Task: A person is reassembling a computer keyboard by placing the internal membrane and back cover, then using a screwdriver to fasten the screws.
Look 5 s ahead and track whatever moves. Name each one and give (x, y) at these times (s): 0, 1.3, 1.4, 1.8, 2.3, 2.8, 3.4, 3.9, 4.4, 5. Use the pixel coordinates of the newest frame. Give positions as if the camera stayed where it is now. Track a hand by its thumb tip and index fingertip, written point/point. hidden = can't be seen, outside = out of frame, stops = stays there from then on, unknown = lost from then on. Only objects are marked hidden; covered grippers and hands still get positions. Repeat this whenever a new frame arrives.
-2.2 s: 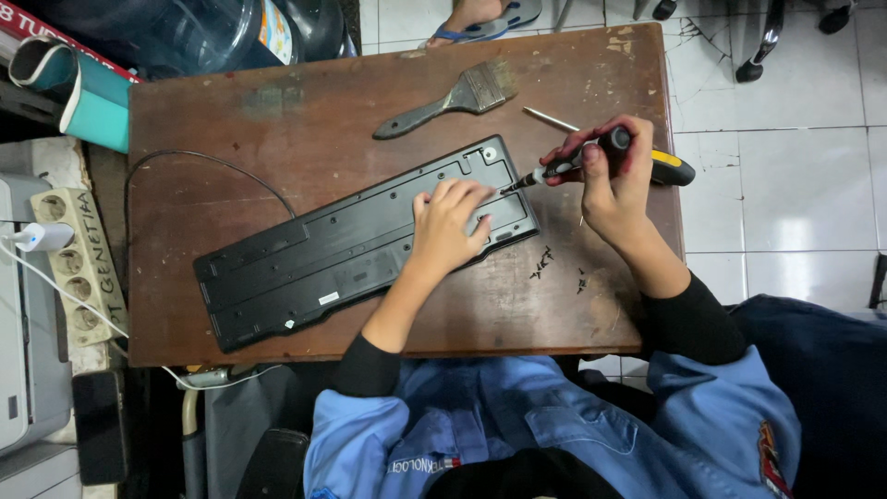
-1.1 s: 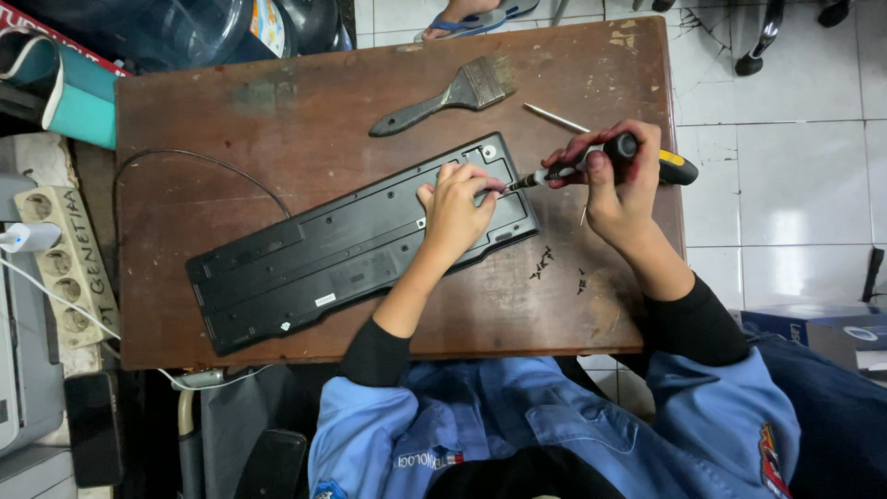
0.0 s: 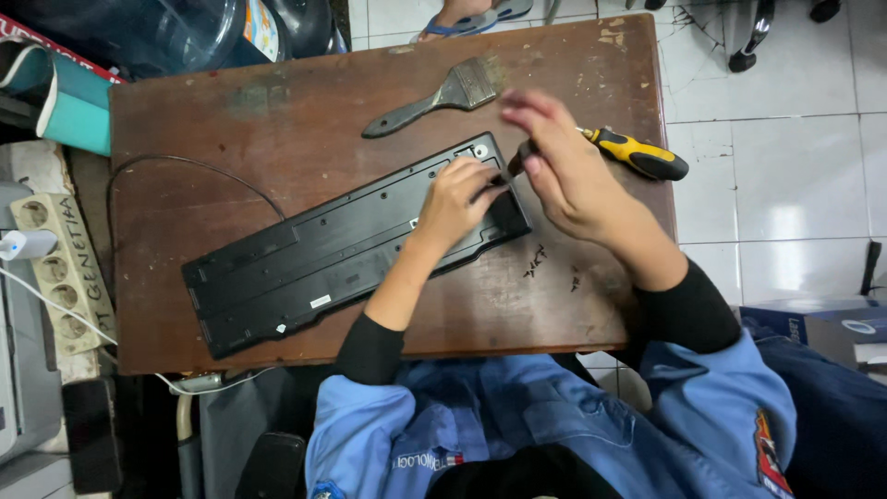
black and gray precision screwdriver: (520, 161) (519, 153) (524, 149) (532, 117) (534, 116) (526, 120) (482, 110) (479, 124) (494, 104) (505, 121)
left hand: (506, 195)/(503, 182) (489, 199)/(478, 153) (482, 195)/(474, 153) (476, 194)/(474, 160) (477, 194)/(473, 157) (477, 195)/(476, 161) (491, 153)/(486, 132) (501, 135)/(507, 106) (517, 117)/(527, 109) (510, 112)/(502, 67)
right hand: (525, 166)/(508, 117) (490, 167)/(541, 168) (489, 163)/(536, 157) (554, 102)/(563, 103) (557, 100)/(567, 101) (535, 112)/(550, 103) (486, 95)/(473, 70) (473, 135)/(454, 114) (488, 117)/(459, 89) (488, 140)/(458, 113)

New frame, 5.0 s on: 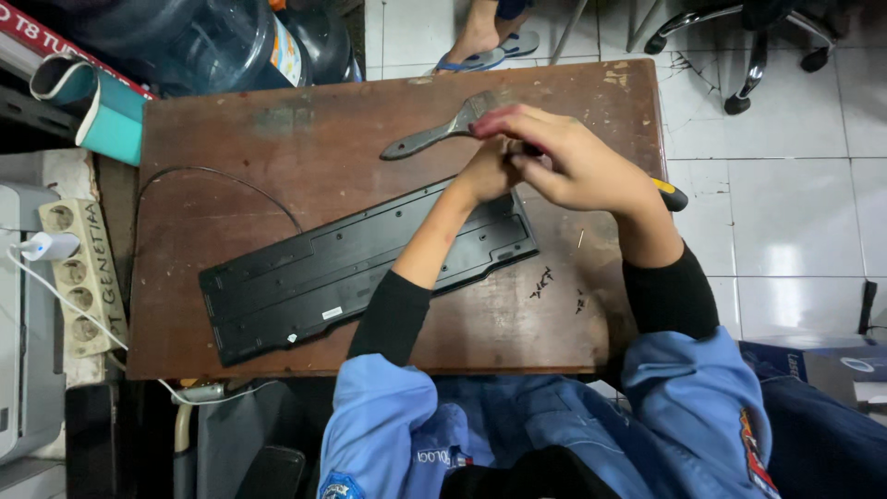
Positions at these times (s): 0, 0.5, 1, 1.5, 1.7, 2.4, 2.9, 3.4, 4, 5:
black and gray precision screwdriver: (521, 150) (483, 150) (500, 132) (520, 142) (512, 144) (601, 136) (585, 137) (590, 134) (608, 133) (653, 126)
left hand: (523, 142)/(518, 101) (531, 148)/(523, 107) (517, 173)/(510, 140) (541, 172)/(538, 128) (516, 214)/(487, 170) (533, 299)/(532, 301) (414, 199)/(416, 196) (427, 198)/(428, 196) (426, 202)/(429, 196) (531, 313)/(533, 320)
right hand: (508, 165)/(482, 140) (480, 170)/(464, 137) (483, 151)/(507, 131) (516, 158)/(510, 127) (497, 155)/(509, 134) (639, 95)/(659, 116) (608, 95)/(632, 113) (622, 93)/(644, 111) (655, 86)/(670, 104) (722, 76)/(734, 102)

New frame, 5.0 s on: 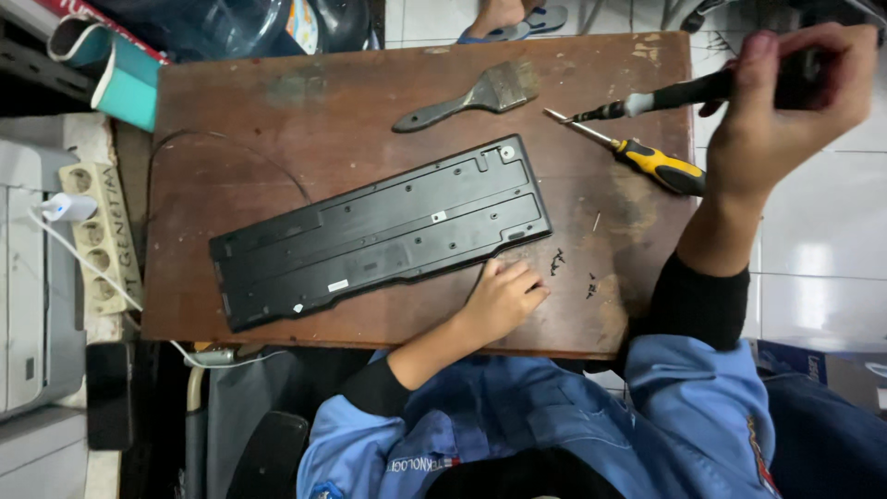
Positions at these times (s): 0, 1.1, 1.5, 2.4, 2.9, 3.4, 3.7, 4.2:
black and gray precision screwdriver: (686, 93) (699, 96) (699, 99) (702, 102) (706, 103) (709, 103) (705, 105) (706, 112)
left hand: (541, 295)/(543, 302) (440, 226)/(435, 223) (440, 227)/(439, 225) (449, 234)/(447, 215) (552, 245)/(550, 264) (516, 255)/(520, 254) (414, 269)/(414, 267) (420, 283)/(421, 283)
right hand: (771, 35)/(781, 66) (794, 38)/(796, 66) (796, 38)/(791, 66) (804, 44)/(801, 69) (810, 42)/(809, 75) (810, 45)/(814, 69) (804, 45)/(809, 71) (808, 51)/(806, 82)

